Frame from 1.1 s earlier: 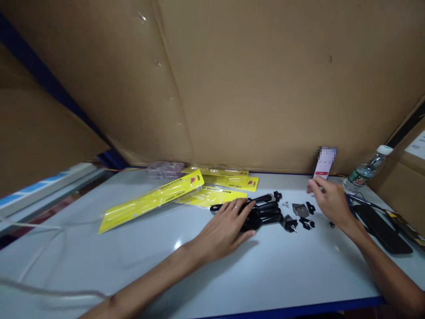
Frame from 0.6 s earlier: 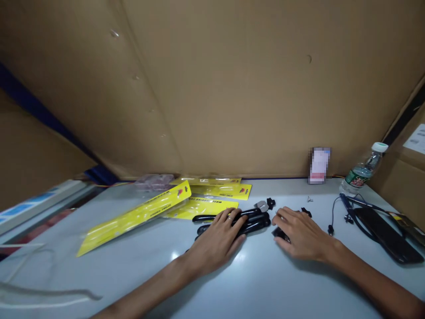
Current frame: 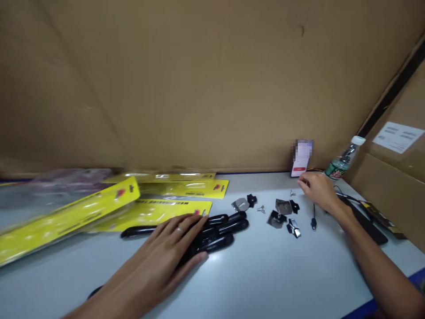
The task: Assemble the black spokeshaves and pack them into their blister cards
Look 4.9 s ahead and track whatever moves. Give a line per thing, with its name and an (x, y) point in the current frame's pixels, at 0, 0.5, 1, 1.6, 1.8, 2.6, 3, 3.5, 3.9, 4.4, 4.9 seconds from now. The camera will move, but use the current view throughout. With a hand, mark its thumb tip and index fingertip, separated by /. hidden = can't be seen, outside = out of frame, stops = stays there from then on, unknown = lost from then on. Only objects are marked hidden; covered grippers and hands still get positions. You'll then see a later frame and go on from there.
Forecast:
black spokeshave body: (171, 260) (171, 260) (171, 260) (171, 260) (171, 260) (171, 260) (171, 260) (171, 260) (225, 259) (224, 267) (229, 255)
black cap iron with knob: (279, 217) (279, 217) (279, 217) (279, 217) (279, 217) (279, 217) (279, 217) (276, 217) (271, 212) (279, 203) (275, 197)
left hand: (204, 253)/(210, 216) (209, 261)/(217, 220) (196, 235)/(209, 222) (199, 212)/(207, 209) (167, 209)/(187, 198) (223, 248)/(235, 219) (218, 239)/(229, 227) (212, 234)/(221, 223) (250, 249)/(255, 238) (208, 293)/(199, 272) (203, 272)/(195, 272)
right hand: (298, 183)/(296, 187) (294, 192)/(289, 190) (284, 214)/(278, 219) (284, 195)/(284, 198) (286, 189)/(290, 190) (296, 174)/(298, 185) (283, 183)/(288, 185) (272, 214)/(274, 207) (270, 215)/(265, 204) (279, 193)/(275, 189) (288, 206)/(286, 199)

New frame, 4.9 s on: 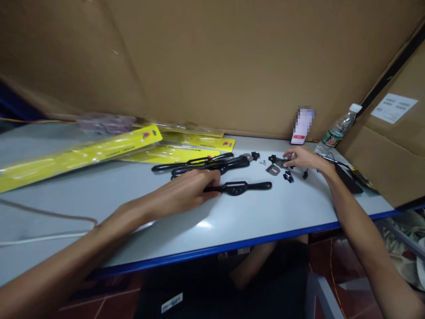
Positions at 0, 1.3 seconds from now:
black spokeshave body: (235, 188) (249, 189)
slotted steel spokeshave blade: (273, 169) (250, 184)
left hand: (217, 194)/(211, 193) (234, 192)/(233, 193)
right hand: (284, 166)/(283, 161) (248, 180)/(249, 179)

